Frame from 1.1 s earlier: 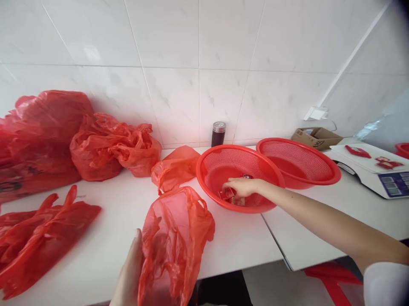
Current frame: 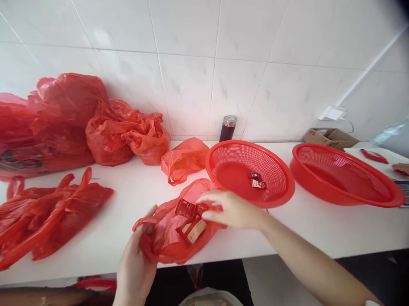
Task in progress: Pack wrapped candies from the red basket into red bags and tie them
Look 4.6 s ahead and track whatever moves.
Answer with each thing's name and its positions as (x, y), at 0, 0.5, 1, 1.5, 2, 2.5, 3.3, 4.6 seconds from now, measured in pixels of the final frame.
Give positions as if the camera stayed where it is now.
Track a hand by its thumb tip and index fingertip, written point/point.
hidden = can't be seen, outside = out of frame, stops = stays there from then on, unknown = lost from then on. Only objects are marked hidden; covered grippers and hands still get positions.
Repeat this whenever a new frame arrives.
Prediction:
red plastic bag: (178, 228) (181, 225) (177, 228) (175, 225) (172, 230) (161, 222) (151, 246) (159, 229)
red plastic basket: (250, 173) (250, 173) (250, 173) (249, 179) (258, 179) stops
small red and white wrapped candies: (257, 181) (257, 182) (210, 192) (186, 220) (185, 224) hidden hidden hidden
left hand: (143, 221)/(150, 210) (146, 223)/(149, 211) (141, 221)/(153, 218) (133, 217)/(145, 218) (134, 228)/(135, 223) (71, 172)/(81, 176) (186, 172)/(187, 176) (147, 205)/(151, 214)
right hand: (205, 212)/(198, 199) (257, 191)/(250, 182) (207, 199)/(201, 193) (246, 219)/(237, 208) (214, 210)/(214, 192) (230, 150)/(226, 145) (144, 153)/(149, 137) (174, 183)/(178, 192)

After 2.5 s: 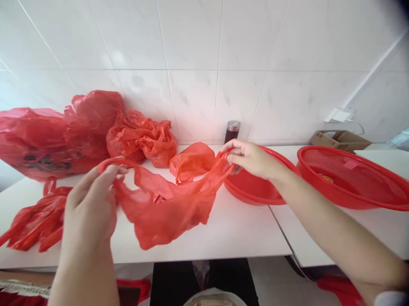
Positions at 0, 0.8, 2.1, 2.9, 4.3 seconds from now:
red plastic bag: (171, 208) (162, 228) (169, 219) (177, 219) (192, 207)
left hand: (106, 165)/(113, 169) (192, 167)/(194, 173) (159, 198)/(162, 207) (167, 196)/(166, 204) (181, 206)/(184, 195)
right hand: (231, 150)/(227, 145) (160, 150)/(164, 138) (182, 180)/(186, 188) (189, 191)/(190, 192) (209, 180)/(209, 182)

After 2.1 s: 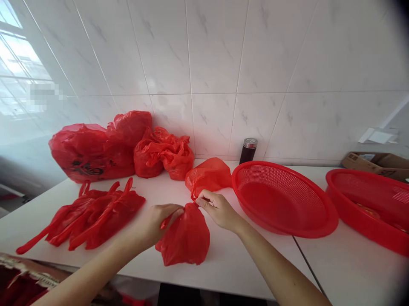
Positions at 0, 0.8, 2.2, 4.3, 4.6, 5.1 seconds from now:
red plastic bag: (185, 236) (189, 237) (204, 226) (54, 206) (72, 203) (56, 221)
tied red plastic bag: (67, 217) (67, 217) (67, 217) (67, 217) (67, 217) (75, 205)
left hand: (177, 213)/(179, 222) (183, 211)/(181, 219) (195, 223)/(198, 212) (68, 191)/(64, 191) (85, 200)/(79, 194) (103, 203)/(99, 202)
right hand: (200, 196)/(203, 205) (204, 208)/(204, 209) (225, 198)/(224, 200) (218, 201)/(220, 200) stops

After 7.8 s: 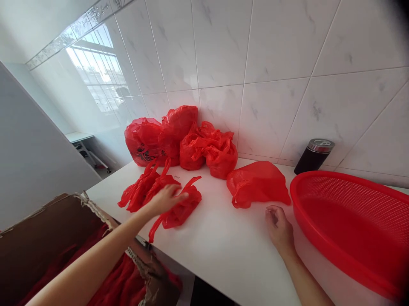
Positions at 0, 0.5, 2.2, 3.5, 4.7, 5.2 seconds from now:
red plastic bag: (258, 184) (258, 184) (258, 184) (276, 292) (280, 290) (281, 299)
red plastic basket: hidden outside (360, 245) outside stops
red and gold snack packets: hidden hidden (361, 242) (401, 274) (280, 274) (294, 275)
small red and gold wrapped candies: hidden hidden (341, 282) (384, 301) (384, 301) (368, 285)
tied red plastic bag: (181, 207) (181, 194) (177, 194) stops
left hand: (183, 196)/(181, 189) (182, 181)/(180, 177) (244, 200)/(241, 195) (235, 235)/(231, 215) (242, 244)/(227, 218) (237, 246)/(221, 222)
right hand: (268, 212)/(268, 211) (265, 224)/(261, 220) outside outside/(387, 257) outside/(274, 255) outside/(365, 278)

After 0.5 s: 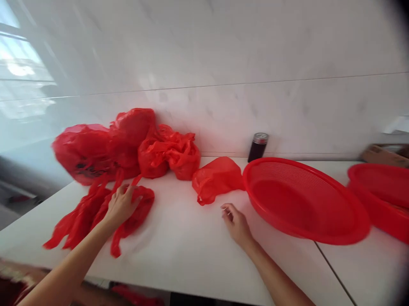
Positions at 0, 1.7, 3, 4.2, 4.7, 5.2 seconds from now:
red plastic bag: (217, 178) (217, 178) (234, 275) (233, 272) (237, 279) (227, 277)
red plastic basket: (385, 197) (283, 211) (329, 223) stops
red and gold snack packets: hidden (284, 209) (310, 222) (237, 256) (244, 253) (242, 253)
small red and gold wrapped candies: hidden (280, 243) (304, 245) (304, 245) (295, 237) (291, 197)
left hand: (140, 195)/(139, 190) (206, 198)/(204, 194) (193, 236)/(192, 217) (197, 244)/(185, 222) (194, 247)/(181, 228) (187, 251)/(172, 226)
right hand: (225, 215)/(222, 213) (360, 262)/(358, 254) (325, 237)/(304, 212) (257, 281)/(232, 241) (306, 249)/(293, 233) (296, 208)/(289, 200)

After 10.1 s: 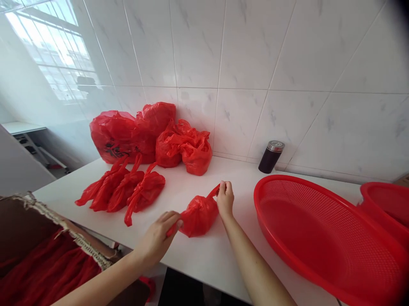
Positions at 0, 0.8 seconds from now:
left hand: (180, 223)/(182, 231) (183, 203)/(185, 204)
right hand: (223, 183)/(220, 189) (219, 191)/(218, 194)

